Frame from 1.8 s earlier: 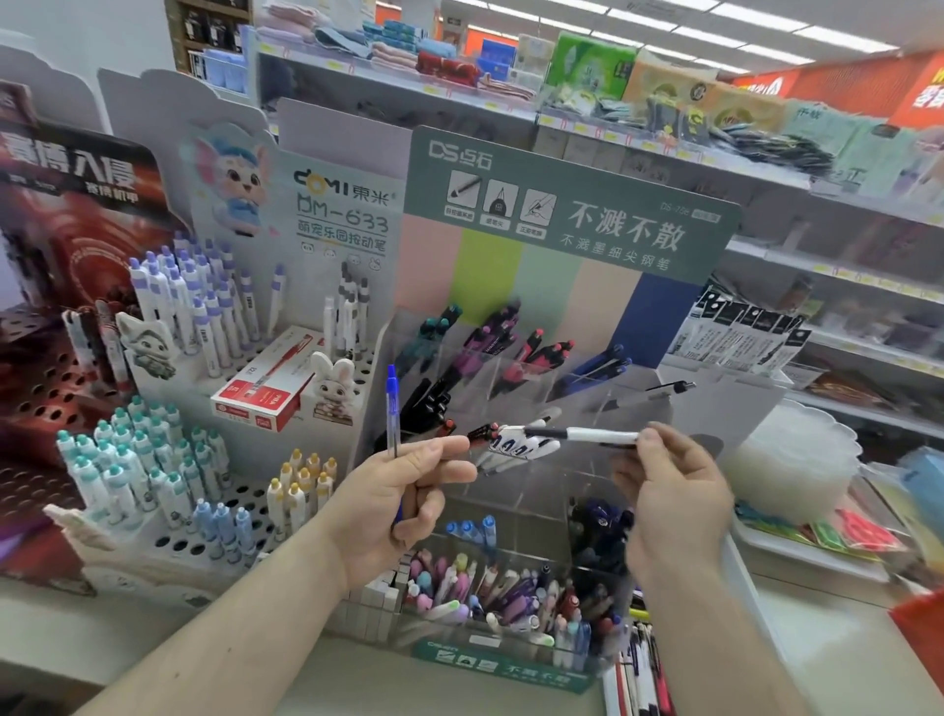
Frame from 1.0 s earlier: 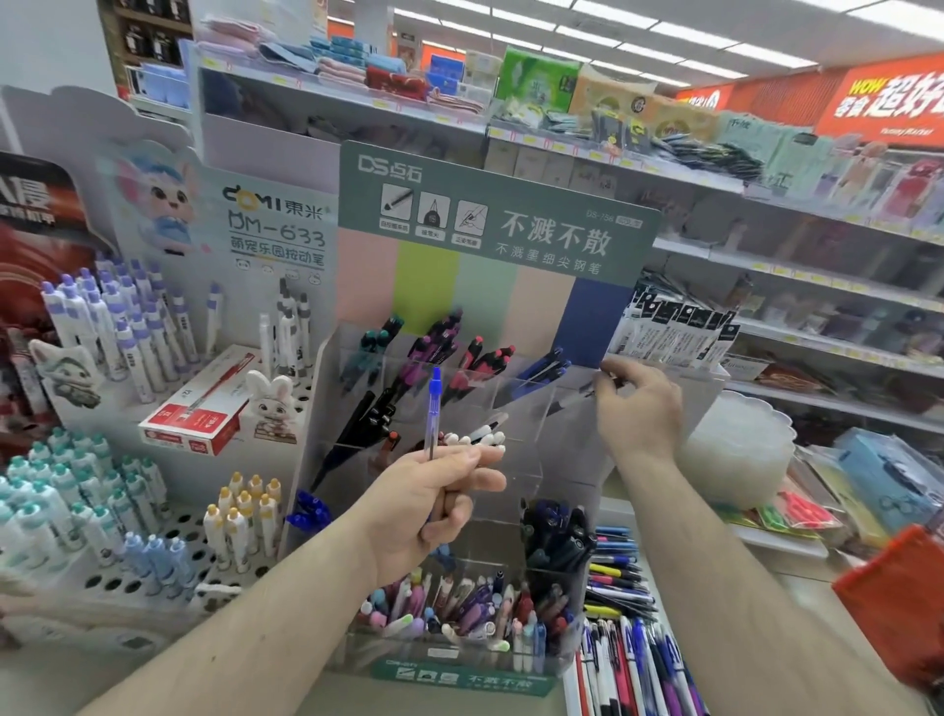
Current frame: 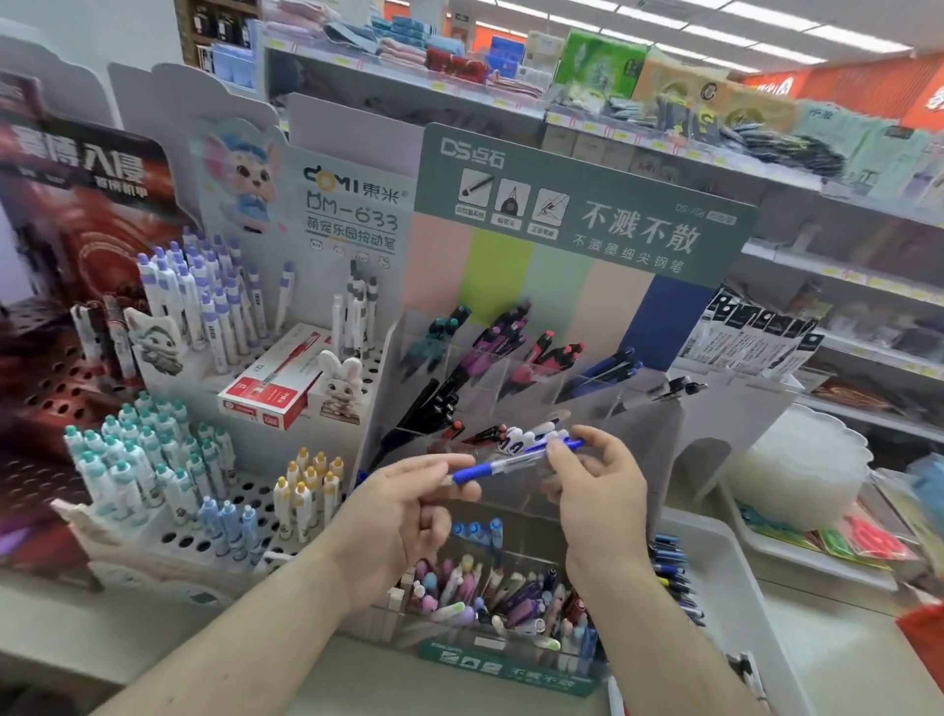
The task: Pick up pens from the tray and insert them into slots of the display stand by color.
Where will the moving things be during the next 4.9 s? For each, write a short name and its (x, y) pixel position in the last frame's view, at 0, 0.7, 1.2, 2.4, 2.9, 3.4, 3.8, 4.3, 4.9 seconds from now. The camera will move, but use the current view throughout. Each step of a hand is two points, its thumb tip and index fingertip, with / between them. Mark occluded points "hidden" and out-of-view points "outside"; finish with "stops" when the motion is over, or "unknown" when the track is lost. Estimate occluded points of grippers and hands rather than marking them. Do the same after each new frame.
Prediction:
clear blue pen: (510, 462) (452, 369) (378, 495) hidden hidden hidden hidden hidden hidden
bunch of assorted pens: hidden hidden hidden (693, 696) (693, 696) (693, 696) (706, 680) (751, 678) (684, 604)
left hand: (452, 470)/(482, 467) (319, 434)/(367, 442) (322, 448)/(359, 453) (609, 604)/(631, 600) (651, 633)/(668, 628) (673, 653)/(686, 645) (687, 659)/(702, 653) (736, 709)/(741, 695) (750, 656)/(755, 649)
right hand: (551, 439)/(562, 429) (506, 355)/(506, 341) (396, 483)/(385, 483) (704, 653)/(718, 648) (631, 701)/(746, 674) outside/(743, 664) outside/(740, 671) outside/(727, 679) (668, 675)/(664, 586)

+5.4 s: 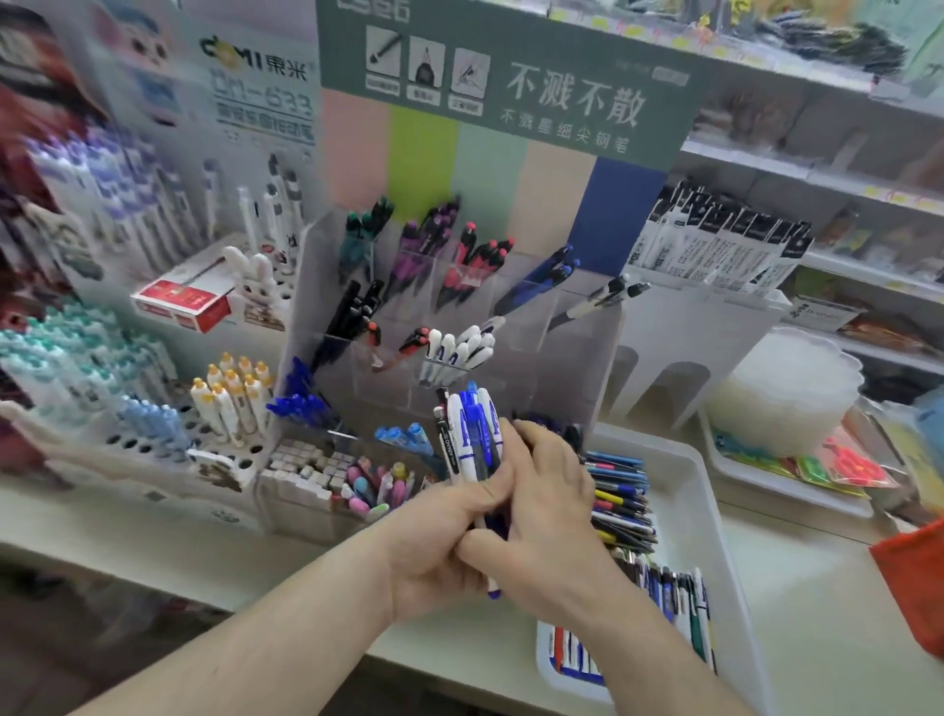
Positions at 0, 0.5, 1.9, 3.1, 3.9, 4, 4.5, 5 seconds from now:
bunch of assorted pens: (475, 465) (407, 449) (367, 437) (295, 385) (274, 356) (275, 348) (295, 358) (286, 363)
pair of white pens with blue trim: hidden hidden (411, 404) (466, 406) (433, 384) (432, 374) (479, 301) hidden
pair of purple and black pens: hidden (419, 508) (357, 511) (321, 429) (304, 407) (306, 398) (324, 405) (318, 413)
left hand: (522, 465)/(549, 476) (451, 481)/(462, 470) (397, 492)/(409, 460) (342, 419)/(357, 379) (310, 381)/(350, 344) (318, 373)/(348, 338) (347, 380)/(346, 351) (337, 389)/(342, 356)
right hand: (464, 537)/(478, 418) (452, 373)/(446, 348) (410, 344)/(402, 344) (493, 355)/(491, 363) (481, 365)/(479, 352) (495, 351)/(493, 340) (504, 273)/(510, 258) (433, 315)/(447, 301)

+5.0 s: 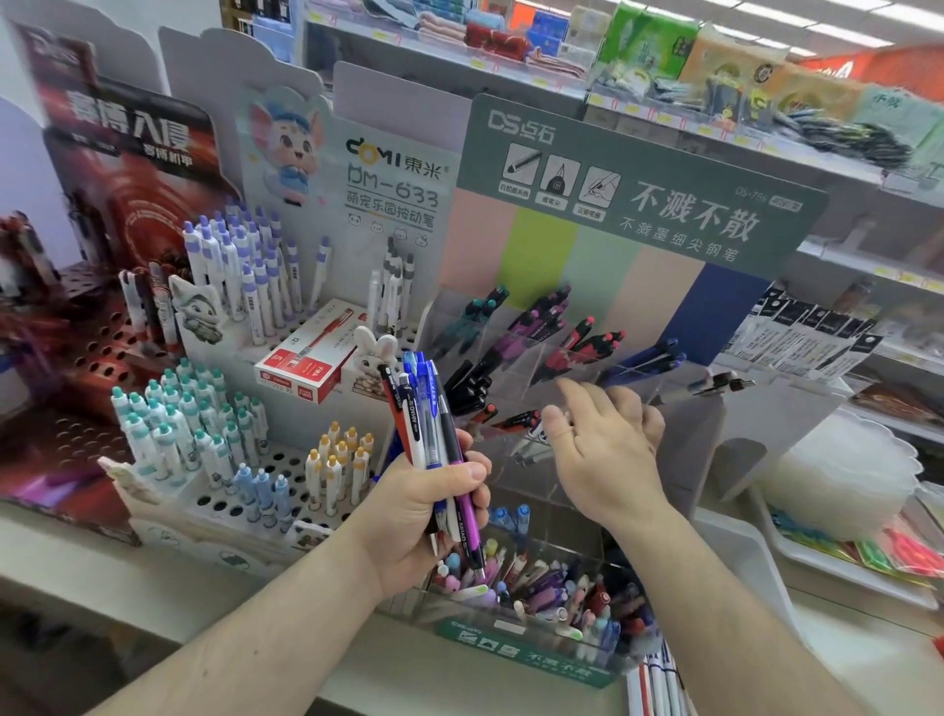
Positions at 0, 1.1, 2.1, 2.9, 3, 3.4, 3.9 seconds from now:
bunch of assorted pens: (434, 450) (454, 450) (459, 462) (427, 440) (414, 442) (411, 434) (413, 428)
pair of purple and black pens: (463, 502) (503, 488) (508, 462) (503, 458) (508, 459) (523, 481) (524, 444)
left hand: (488, 481)/(479, 443) (523, 461)/(504, 430) (508, 467)/(529, 472) (484, 456)/(492, 455) (470, 454)/(469, 450) (458, 451)/(484, 437) (462, 454)/(479, 430)
right hand: (556, 403)/(551, 382) (505, 514)/(519, 462) (498, 486)/(501, 457) (512, 475)/(491, 468) (526, 476)/(499, 470) (528, 498)/(496, 491) (565, 414)/(562, 418)

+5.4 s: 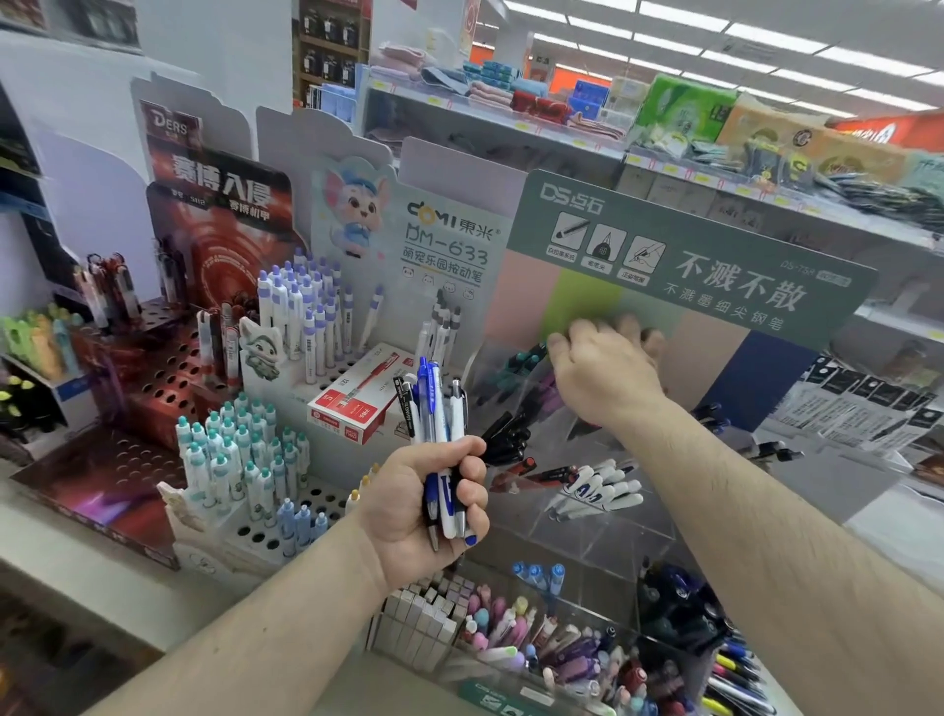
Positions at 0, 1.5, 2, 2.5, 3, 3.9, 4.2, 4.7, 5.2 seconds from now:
bunch of assorted pens: (438, 450) (473, 502) (484, 516) (506, 540) (519, 535) (534, 526) (544, 529) (577, 516) (624, 500)
pair of white pens with black grips: hidden (501, 542) (506, 570) (540, 556) (568, 578) (628, 525) (630, 533) (666, 535) (823, 472)
light blue pen: hidden hidden hidden hidden hidden (545, 479) (555, 478) (584, 470) (627, 459)
left hand: (479, 445)/(485, 448) (503, 533)/(497, 527) (514, 552)/(502, 553) (562, 600)/(560, 585) (567, 534)/(569, 569) (576, 571)/(587, 539) (597, 585)/(600, 545) (632, 560)/(628, 533) (686, 528)/(662, 508)
right hand: (555, 333)/(569, 357) (527, 472)/(494, 432) (502, 480)/(514, 470) (548, 488)/(537, 483) (579, 509)/(576, 516) (670, 487)/(662, 474) (670, 490)/(669, 481) (727, 502)/(718, 489) (910, 478)/(934, 469)

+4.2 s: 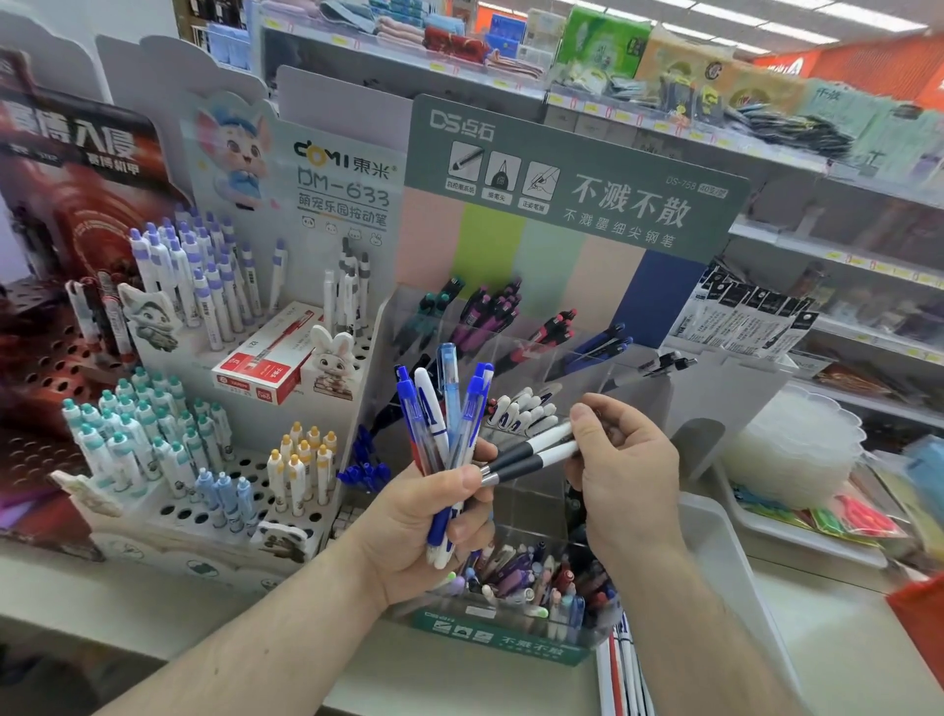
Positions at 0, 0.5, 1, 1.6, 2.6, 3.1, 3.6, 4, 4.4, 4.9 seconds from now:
bunch of assorted pens: (444, 450) (474, 434) (522, 415) (521, 410) (489, 452) (466, 460) (455, 468) (443, 472) (430, 472) (392, 457)
pair of white pens with black grips: (540, 449) (572, 445) (705, 371) (634, 366) hidden hidden hidden hidden hidden hidden
pair of clear blue pens: hidden hidden hidden hidden hidden hidden (479, 444) (468, 470) (466, 492) (520, 452)
light blue pen: (451, 402) (478, 390) (523, 377) (523, 374) (502, 423) (488, 426) (474, 429) (462, 431) (452, 435) (410, 426)
left hand: (490, 490)/(502, 459) (521, 462)/(528, 444) (573, 430)/(562, 419) (575, 424)/(564, 415) (535, 491)/(525, 485) (516, 498)/(515, 485) (509, 513)/(513, 482) (503, 516)/(507, 490) (485, 476)/(491, 491) (434, 467)/(453, 457)
right hand: (574, 405)/(572, 396) (624, 408)/(613, 396) (773, 365)/(789, 353) (661, 325)/(655, 322) (555, 381)/(560, 367) (455, 400)/(512, 376) (452, 414)/(485, 395) (462, 413)/(488, 401) (479, 423)/(484, 423) (564, 411)/(560, 415)

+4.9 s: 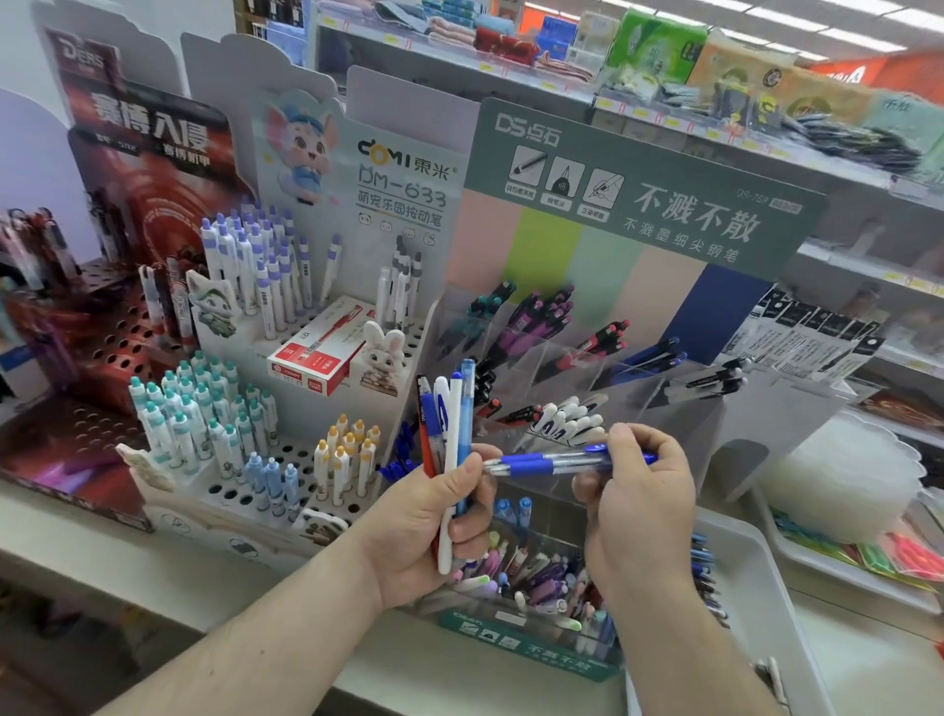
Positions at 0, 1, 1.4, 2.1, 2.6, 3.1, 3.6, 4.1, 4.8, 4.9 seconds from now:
bunch of assorted pens: (447, 458) (320, 452) (315, 456) (334, 467) (360, 465) (393, 477) (440, 468) (444, 471) (450, 486) (458, 491)
pair of clear blue pens: (568, 462) (494, 423) (434, 440) hidden hidden hidden hidden hidden hidden hidden
light blue pen: (466, 428) (335, 424) (331, 427) (352, 434) (382, 440) (459, 464) (560, 479) (545, 507) hidden hidden
left hand: (492, 472)/(504, 462) (363, 457)/(372, 449) (359, 460)/(364, 456) (379, 473)/(388, 468) (398, 473)/(411, 473) (433, 476)/(449, 478) (489, 477)/(493, 480) (493, 480)/(495, 483) (498, 501)/(504, 504) (512, 508)/(513, 513)
right hand: (616, 424)/(613, 427) (518, 397)/(519, 386) (437, 434)/(426, 421) (391, 494)/(416, 450) (420, 464)/(424, 414) (488, 413)/(503, 383) (629, 463)/(642, 461) (565, 490)/(565, 469) (507, 477)/(497, 463) (474, 470)/(474, 468)

